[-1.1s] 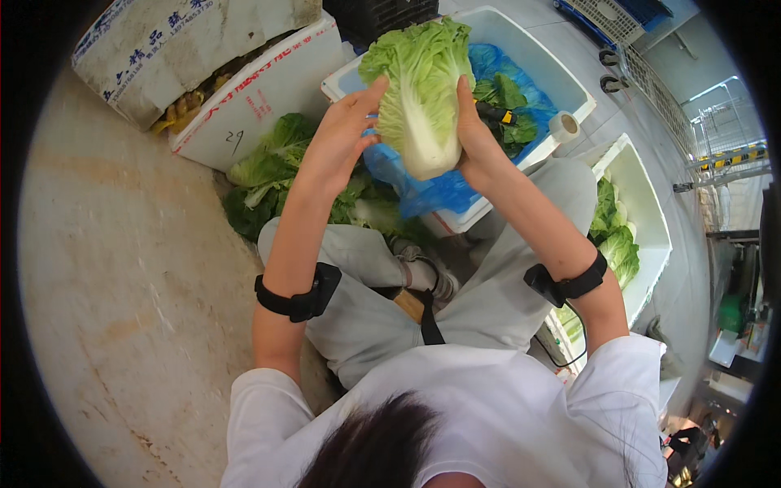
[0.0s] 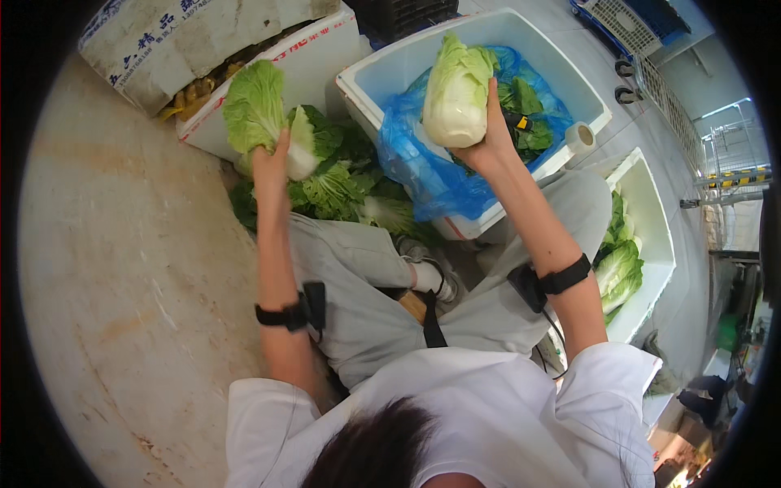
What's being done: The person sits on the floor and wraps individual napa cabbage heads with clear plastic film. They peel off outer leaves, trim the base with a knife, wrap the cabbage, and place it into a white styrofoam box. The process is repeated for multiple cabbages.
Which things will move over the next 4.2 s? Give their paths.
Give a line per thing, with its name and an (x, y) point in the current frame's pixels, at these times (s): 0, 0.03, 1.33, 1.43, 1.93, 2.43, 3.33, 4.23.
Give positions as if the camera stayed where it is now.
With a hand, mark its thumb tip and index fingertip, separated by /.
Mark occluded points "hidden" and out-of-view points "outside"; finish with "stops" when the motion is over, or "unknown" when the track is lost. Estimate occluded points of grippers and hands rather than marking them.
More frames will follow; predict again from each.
napa cabbage head: (458, 93) (458, 91) (417, 127) (419, 130) (447, 105) (461, 92) (397, 149) (378, 164)
rounded green cabbage leaf: (256, 112) (259, 116) (267, 166) (267, 166) (267, 166) hidden hidden hidden
ragged cabbage leaf with white stem: hidden hidden (377, 91) (370, 95) (348, 92) (293, 114) (272, 159) (272, 159)
left hand: (287, 130)/(287, 137) (289, 131)/(279, 138) (398, 116)/(399, 113) (390, 118)/(389, 116) (332, 113)/(341, 101) (274, 122)/(284, 115) (407, 171)/(412, 122) (315, 111)/(363, 110)
right hand: (490, 80)/(450, 84) (492, 78)/(449, 81) (453, 97)/(412, 114) (442, 99)/(412, 114) (471, 76)/(437, 77) (483, 69)/(441, 67) (444, 82)/(391, 140) (411, 98)/(385, 118)

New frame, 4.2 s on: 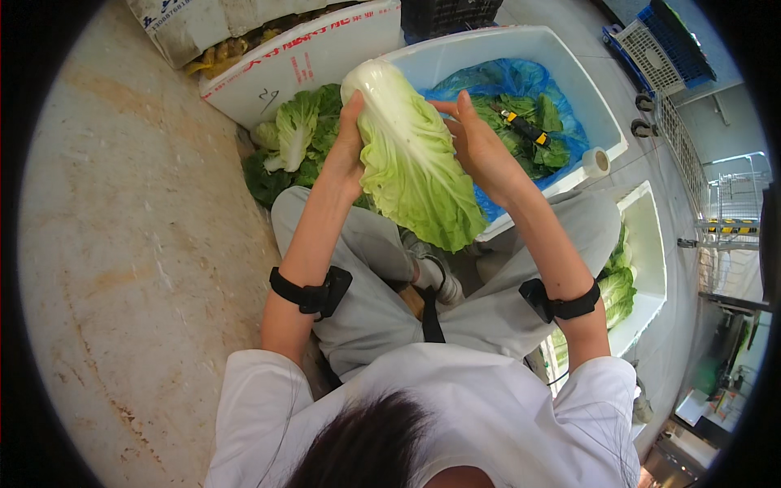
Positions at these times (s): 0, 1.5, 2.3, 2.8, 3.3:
napa cabbage head: (409, 152) (433, 144) (435, 148) (408, 168) (426, 156)
left hand: (356, 88)/(401, 97) (386, 105)/(417, 116) (381, 102)/(413, 109) (379, 106)/(403, 112) (430, 136)/(404, 117)
right hand: (456, 94)/(421, 109) (486, 88)/(474, 93) (488, 69)/(478, 69) (468, 135)/(453, 131) (407, 192)/(445, 119)

